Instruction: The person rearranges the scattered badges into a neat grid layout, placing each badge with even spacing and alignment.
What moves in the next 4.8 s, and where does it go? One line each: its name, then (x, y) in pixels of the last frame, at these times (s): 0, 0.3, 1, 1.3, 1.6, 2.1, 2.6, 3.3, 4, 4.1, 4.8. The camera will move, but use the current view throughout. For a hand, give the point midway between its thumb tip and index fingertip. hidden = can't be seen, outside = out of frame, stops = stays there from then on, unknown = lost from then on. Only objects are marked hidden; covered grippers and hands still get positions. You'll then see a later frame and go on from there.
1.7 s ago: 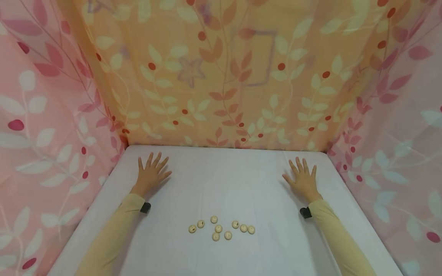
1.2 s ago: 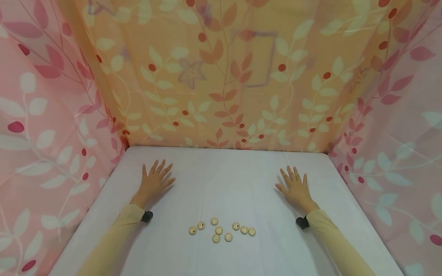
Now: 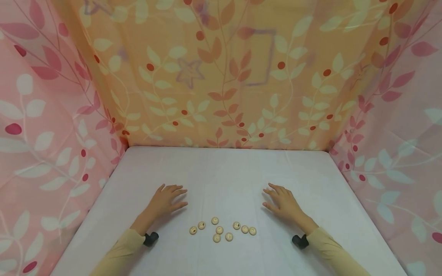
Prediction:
round cream badge: (253, 231) (253, 231) (253, 231) (252, 230) (252, 229) (252, 227) (253, 215) (254, 195) (259, 183) (260, 183) (261, 179)
left hand: (185, 199) (189, 207) (192, 228) (192, 232) stops
right hand: (263, 199) (259, 205) (253, 226) (252, 231) (252, 232) (252, 229) (253, 217) (254, 197) (260, 185) (260, 184) (261, 180)

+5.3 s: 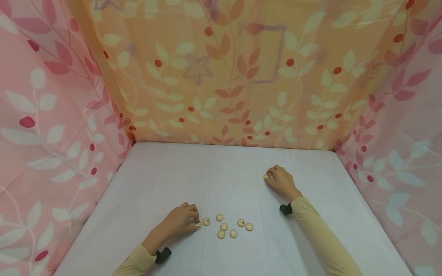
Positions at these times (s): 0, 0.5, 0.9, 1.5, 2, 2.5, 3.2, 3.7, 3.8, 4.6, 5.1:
round cream badge: (249, 227) (249, 227) (249, 227) (249, 227) (249, 227) (249, 227) (249, 227) (249, 225) (249, 225) (255, 217) (260, 210)
right hand: (266, 178) (263, 181) (259, 188) (257, 200) (254, 208) (250, 216) (247, 225) (248, 228) (248, 227) (254, 219) (259, 213)

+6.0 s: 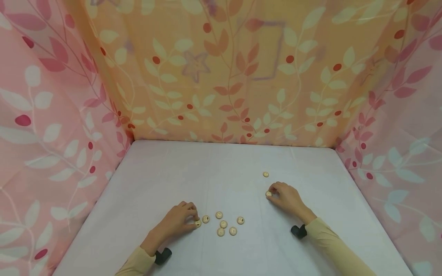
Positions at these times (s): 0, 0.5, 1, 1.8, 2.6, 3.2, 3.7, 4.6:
round cream badge: (269, 194) (273, 186) (277, 180) (278, 176) stops
right hand: (268, 196) (273, 187) (277, 181) (278, 177) (278, 176) (277, 178) (274, 182) (261, 192)

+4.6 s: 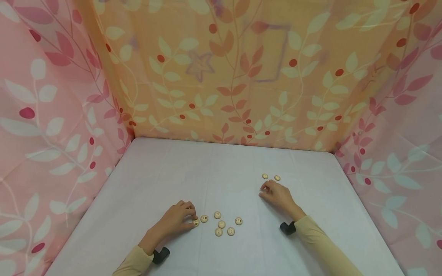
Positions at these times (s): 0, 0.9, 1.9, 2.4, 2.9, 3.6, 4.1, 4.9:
round cream badge with dark mark: (238, 221) (238, 221) (238, 221) (238, 221) (238, 222) (238, 222) (241, 217) (250, 207)
right hand: (260, 193) (247, 203) (236, 219) (236, 222) (236, 225) (237, 225) (240, 220) (249, 210)

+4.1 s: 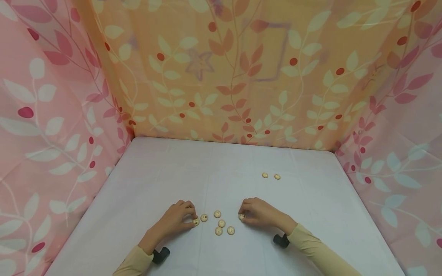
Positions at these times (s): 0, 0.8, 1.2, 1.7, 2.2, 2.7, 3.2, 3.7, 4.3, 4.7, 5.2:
round cream badge with dark mark: (241, 216) (250, 206) (256, 202) (261, 199) (267, 196) (275, 191) (278, 187) (281, 183) (287, 181) (289, 179) (291, 178)
right hand: (240, 219) (249, 209) (255, 204) (261, 202) (267, 198) (274, 193) (277, 188) (281, 185) (286, 182) (289, 181) (290, 180)

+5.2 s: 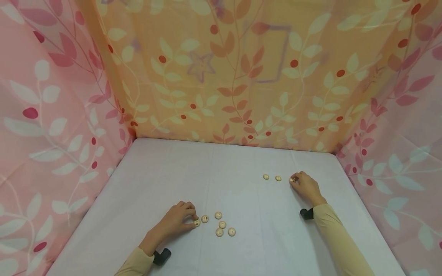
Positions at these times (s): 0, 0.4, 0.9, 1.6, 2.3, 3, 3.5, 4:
right hand: (291, 181) (291, 181) (292, 181) (293, 184) (289, 189) (281, 194) (271, 197) (263, 201)

